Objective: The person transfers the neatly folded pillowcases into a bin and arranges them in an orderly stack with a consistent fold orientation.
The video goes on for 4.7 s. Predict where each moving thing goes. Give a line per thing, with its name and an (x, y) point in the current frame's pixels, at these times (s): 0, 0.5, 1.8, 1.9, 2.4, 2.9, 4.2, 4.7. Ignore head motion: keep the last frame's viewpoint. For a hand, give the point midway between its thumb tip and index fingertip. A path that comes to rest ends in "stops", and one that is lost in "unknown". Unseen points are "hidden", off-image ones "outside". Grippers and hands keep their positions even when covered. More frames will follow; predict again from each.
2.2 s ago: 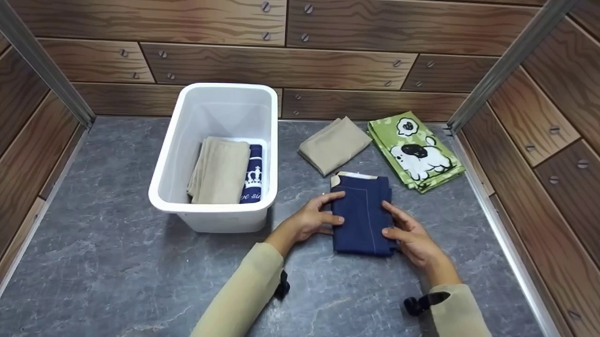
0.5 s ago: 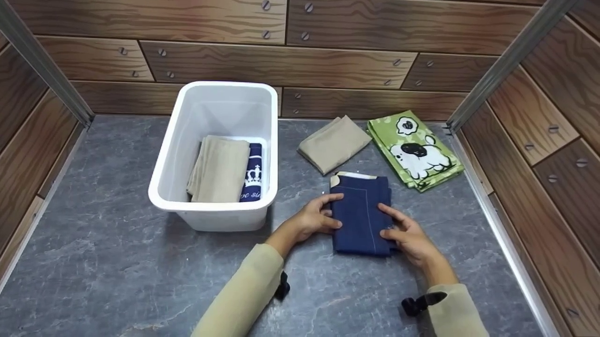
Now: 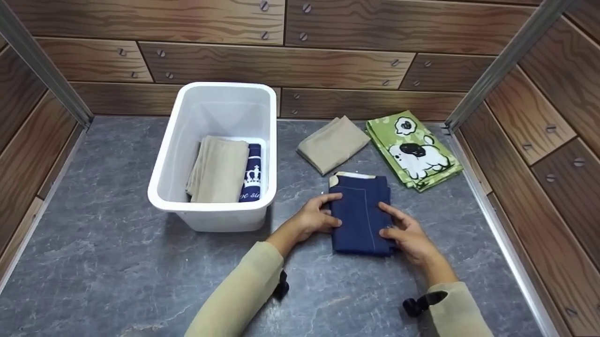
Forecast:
folded navy pillowcase with white stitching: (361, 214) (363, 211) (365, 193) (366, 191) (366, 183) (359, 176) (330, 160) (317, 158)
left hand: (349, 214) (353, 210) (353, 194) (353, 193) (351, 184) (345, 176) (315, 162) (301, 161)
right hand: (385, 221) (390, 218) (393, 203) (393, 202) (393, 194) (387, 188) (362, 173) (350, 169)

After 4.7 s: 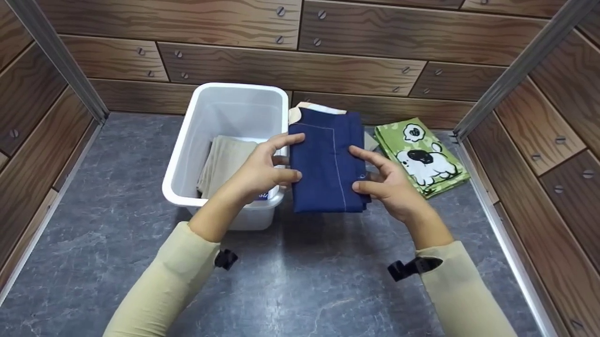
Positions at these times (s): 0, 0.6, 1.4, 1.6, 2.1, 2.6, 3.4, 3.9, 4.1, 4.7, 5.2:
folded navy pillowcase with white stitching: (327, 160) (312, 156) (289, 153) (286, 153) (277, 149) (270, 147) (259, 149) (253, 149) (251, 149) (243, 149) (239, 148)
left hand: (312, 162) (295, 160) (272, 156) (268, 156) (260, 152) (253, 150) (244, 153) (243, 152) (241, 152) (234, 150) (230, 150)
right hand: (359, 173) (344, 168) (322, 165) (319, 164) (311, 159) (303, 157) (288, 157) (281, 156) (278, 155) (270, 154) (266, 153)

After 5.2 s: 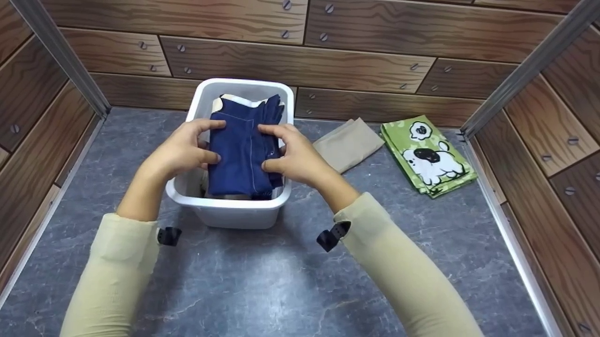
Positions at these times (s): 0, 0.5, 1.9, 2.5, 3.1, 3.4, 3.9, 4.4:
folded navy pillowcase with white stitching: (244, 146) (242, 146) (238, 149) (237, 149) (238, 150) (238, 151) (250, 170) (250, 170)
left hand: (234, 148) (232, 147) (226, 150) (226, 150) (228, 147) (228, 146) (225, 140) (230, 140)
right hand: (272, 152) (270, 151) (264, 153) (263, 154) (262, 153) (262, 154) (265, 149) (284, 141)

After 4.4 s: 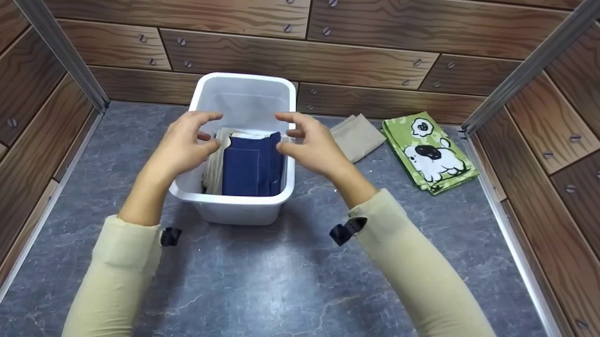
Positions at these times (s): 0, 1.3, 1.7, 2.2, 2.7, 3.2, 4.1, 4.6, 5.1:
folded beige pillowcase: (352, 139) (352, 139) (352, 139) (352, 139) (351, 142) (350, 142) (347, 151) (343, 158) (341, 163)
left hand: (232, 135) (357, 208) (356, 196) (357, 182) (344, 170) (343, 166) (343, 182) (343, 197) (346, 199)
right hand: (286, 137) (354, 178) (351, 185) (353, 180) (351, 181) (346, 178) (346, 193) (349, 201) (349, 194)

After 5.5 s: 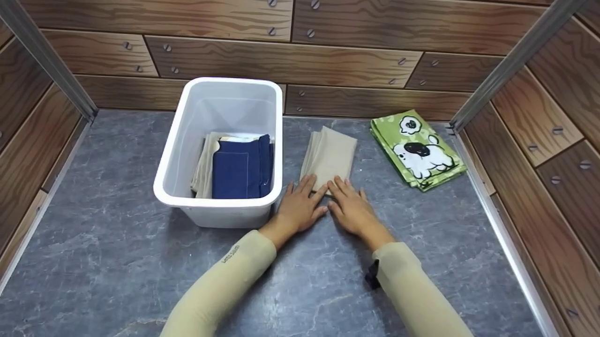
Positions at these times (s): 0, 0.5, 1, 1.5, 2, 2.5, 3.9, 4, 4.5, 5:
folded beige pillowcase: (328, 161) (328, 168) (328, 175) (328, 176) (329, 177) (329, 179) (334, 179) (335, 179) (335, 183) (334, 184)
left hand: (335, 200) (336, 212) (337, 220) (337, 221) (329, 200) (315, 186) (316, 183) (317, 183) (322, 181) (325, 182)
right hand: (337, 196) (336, 206) (337, 214) (337, 215) (350, 200) (378, 188) stops

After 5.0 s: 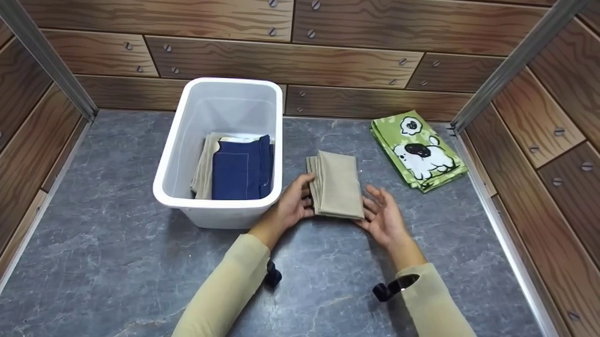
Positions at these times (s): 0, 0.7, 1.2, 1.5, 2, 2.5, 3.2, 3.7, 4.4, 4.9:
folded beige pillowcase: (335, 185) (337, 191) (336, 193) (337, 195) (336, 195) (336, 196) (338, 196) (344, 194) (350, 189) (352, 186)
left hand: (325, 183) (329, 181) (335, 191) (334, 191) (333, 183) (334, 185) (334, 187) (340, 185) (345, 180) (346, 177)
right hand: (381, 192) (374, 190) (371, 192) (371, 193) (367, 189) (366, 188) (363, 196) (371, 195) (377, 190) (378, 187)

